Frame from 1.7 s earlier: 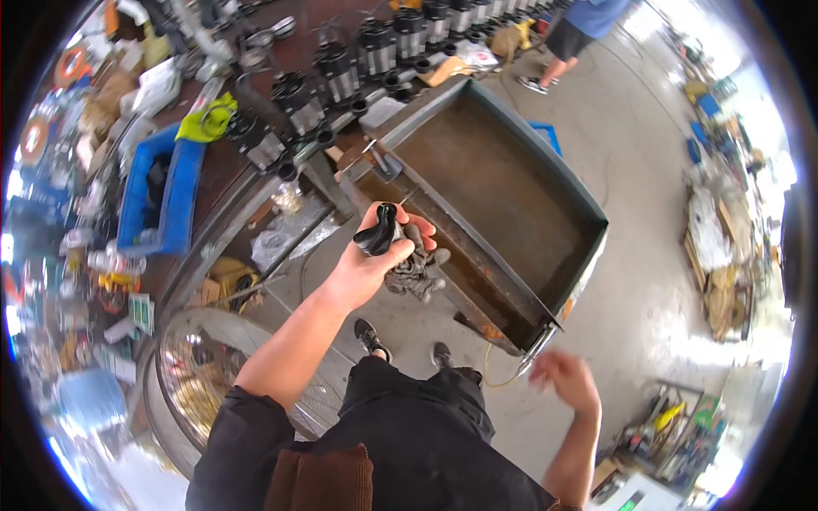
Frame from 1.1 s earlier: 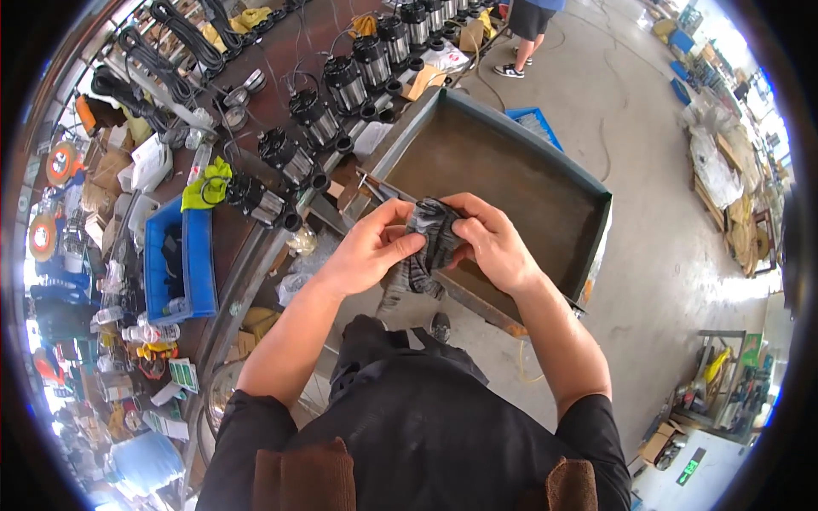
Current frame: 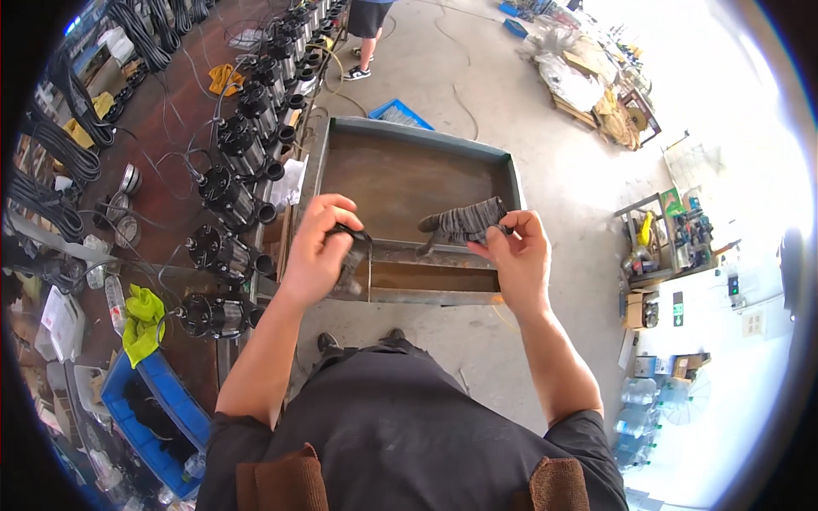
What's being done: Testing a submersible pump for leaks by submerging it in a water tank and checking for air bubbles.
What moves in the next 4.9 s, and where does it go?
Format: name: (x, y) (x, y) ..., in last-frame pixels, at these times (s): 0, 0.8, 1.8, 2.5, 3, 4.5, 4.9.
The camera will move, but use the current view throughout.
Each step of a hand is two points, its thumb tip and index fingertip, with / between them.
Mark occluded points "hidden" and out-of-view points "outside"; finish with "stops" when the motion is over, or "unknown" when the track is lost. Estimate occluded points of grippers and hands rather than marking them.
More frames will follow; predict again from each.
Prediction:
left hand: (346, 231)/(352, 227) (400, 267)/(402, 257) (387, 264)/(391, 257) (377, 218)/(380, 216) (383, 196)/(404, 185) (408, 151)/(407, 145) (303, 135)/(351, 121)
right hand: (493, 236)/(498, 228) (406, 318)/(421, 292) (412, 270)/(418, 270) (396, 258)/(407, 259) (347, 281)/(363, 268) (355, 275)/(363, 266) (371, 254)/(381, 248)

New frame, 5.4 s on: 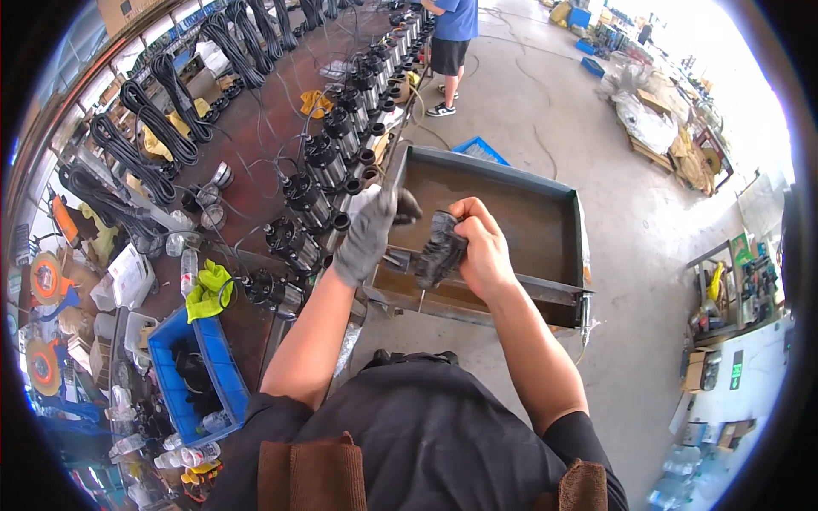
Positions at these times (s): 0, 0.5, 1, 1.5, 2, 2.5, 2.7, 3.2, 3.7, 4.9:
left hand: (397, 195)/(417, 204) (420, 268)/(427, 253) (436, 264)/(424, 254) (407, 236)/(414, 229) (462, 265)/(471, 255) (470, 269)/(475, 265) (469, 270)/(477, 262) (434, 261)/(440, 260) (472, 268)/(477, 265) (480, 284)/(480, 279)
right hand: (450, 229)/(444, 219) (465, 236)/(452, 233) (452, 250)/(449, 246) (452, 246)/(445, 272) (435, 247)/(432, 231) (463, 189)/(433, 206) (463, 185)/(422, 204) (505, 176)/(451, 168) (500, 199)/(439, 191) (457, 181)/(452, 170)

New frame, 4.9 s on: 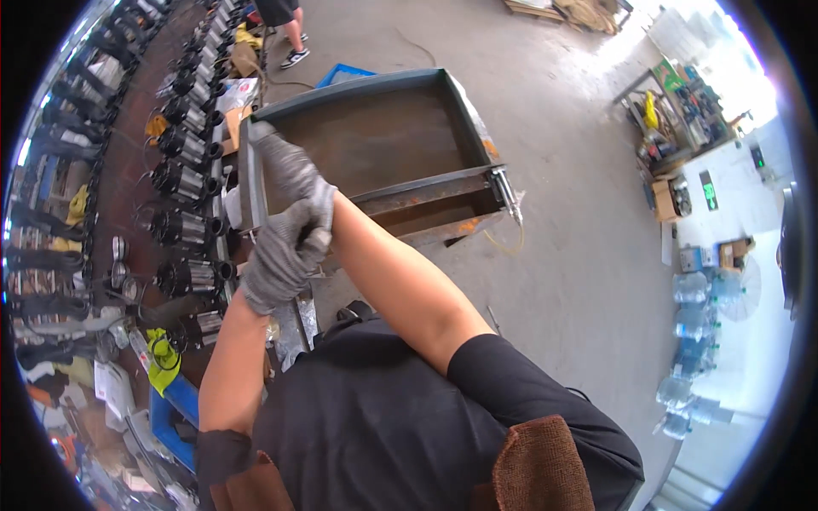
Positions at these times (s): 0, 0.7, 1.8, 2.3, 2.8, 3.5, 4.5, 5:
black and steel submersible pump: (189, 277) (185, 332) (324, 234) (333, 234) (334, 233) (330, 243) (335, 232) (335, 230)
steel T-handle socket wrench: hidden hidden hidden (500, 193) (500, 192) (394, 223) (392, 213) (390, 225)
left hand: (324, 232)/(324, 226) (163, 344)/(169, 354) (291, 244)/(296, 257) (314, 254)/(290, 245) (309, 255)/(288, 247) (303, 262)/(285, 250) (315, 255)/(287, 248) (318, 253)/(297, 243)
right hand: (250, 140)/(261, 125) (332, 206)/(315, 227) (359, 217)/(363, 202) (506, 212)/(520, 213) (504, 210)/(506, 208) (409, 223)/(397, 219) (399, 209)/(387, 205) (395, 212)/(396, 215)

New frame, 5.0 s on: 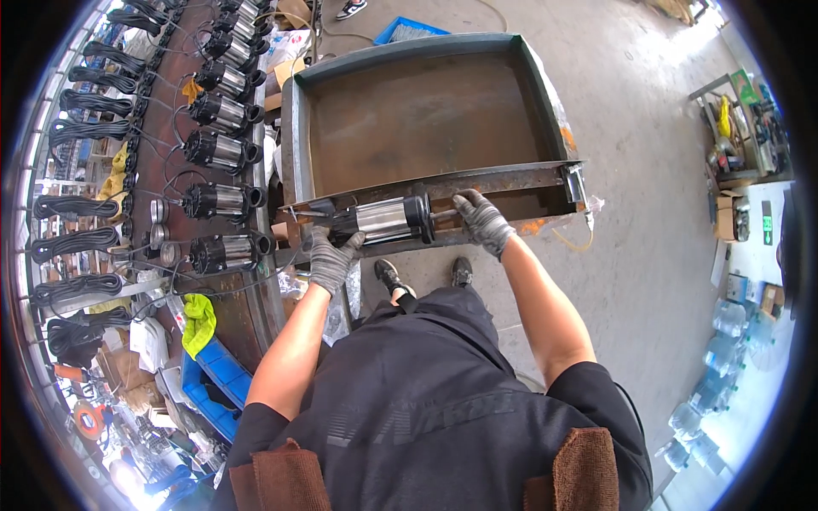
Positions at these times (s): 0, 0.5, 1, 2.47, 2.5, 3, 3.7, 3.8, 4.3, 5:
metal air nozzle with yellow hose: (583, 190) (583, 190) (583, 190) (583, 190) (583, 190) (583, 190) (583, 190) (583, 190) (583, 194) (493, 237)
right hand: (453, 202)/(454, 203) (458, 195)/(454, 218) (449, 196)/(453, 212) (457, 219)/(456, 208) (457, 225)/(456, 211) (464, 229)/(454, 214) (460, 205)/(458, 214) (500, 195)/(502, 196) (577, 174)/(581, 175) (476, 213)/(479, 209)

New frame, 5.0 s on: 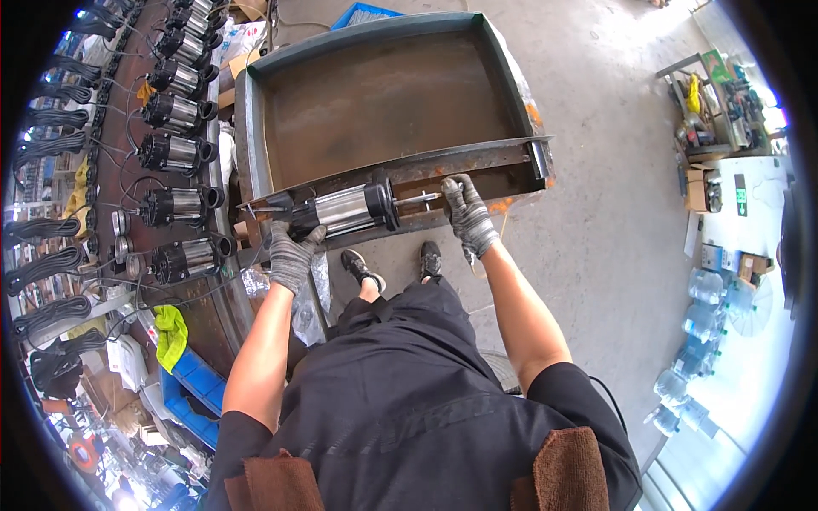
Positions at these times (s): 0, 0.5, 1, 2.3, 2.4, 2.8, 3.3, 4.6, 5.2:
metal air nozzle with yellow hose: (460, 220) (456, 225) (454, 223) (549, 174) (548, 175) (535, 174) stops
steel T-handle socket wrench: (263, 210) (263, 210) (263, 210) (263, 210) (263, 210) (271, 209) (278, 229) (284, 225) (296, 223)
left hand: (310, 224)/(298, 216) (317, 226)/(299, 221) (319, 225)/(302, 224) (291, 222)/(281, 223) (255, 219)/(254, 218) (262, 196)/(260, 207) (271, 233)/(280, 231) (287, 228)/(293, 211) (296, 228)/(300, 212)
right hand: (440, 196)/(443, 191) (454, 181)/(450, 186) (449, 181)/(445, 185) (540, 145)/(551, 142) (548, 145)/(562, 140) (382, 177)/(388, 169) (379, 177)/(385, 173) stops

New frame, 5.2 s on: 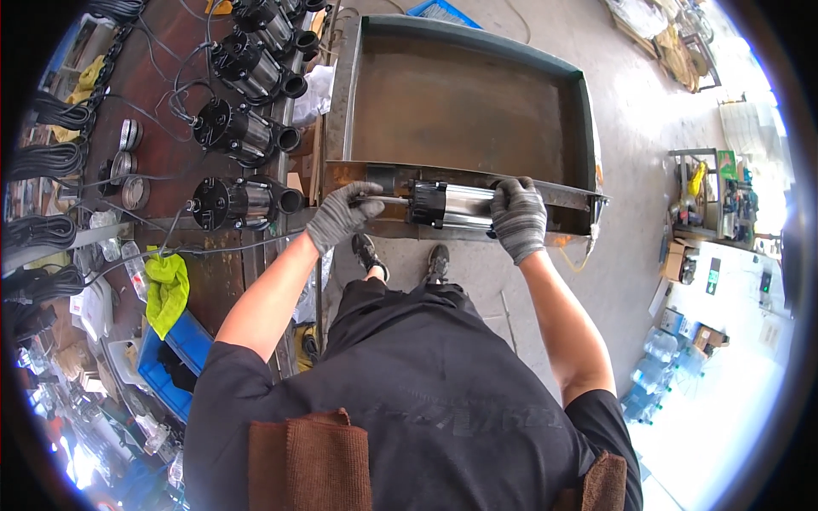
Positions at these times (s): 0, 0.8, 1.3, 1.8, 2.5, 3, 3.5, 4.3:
black and steel submersible pump: (463, 207) (463, 207) (464, 209) (465, 209) (480, 213) stops
metal air nozzle with yellow hose: (596, 224) (596, 224) (596, 224) (596, 224) (593, 218) (584, 206) (555, 216) (477, 186)
left hand: (371, 204)/(377, 188) (363, 203)/(365, 182) (362, 193)/(361, 204) (363, 223)/(365, 212) (334, 202)/(320, 174) (558, 255)/(560, 225) (528, 242)/(538, 232) (466, 217)/(469, 222)
right hand: (502, 190)/(504, 188) (499, 191)/(500, 187) (499, 190)/(500, 186) (499, 189)/(500, 185) (587, 226)/(596, 231) (563, 239)/(560, 224) (537, 241)/(543, 242) (593, 297)/(592, 311)

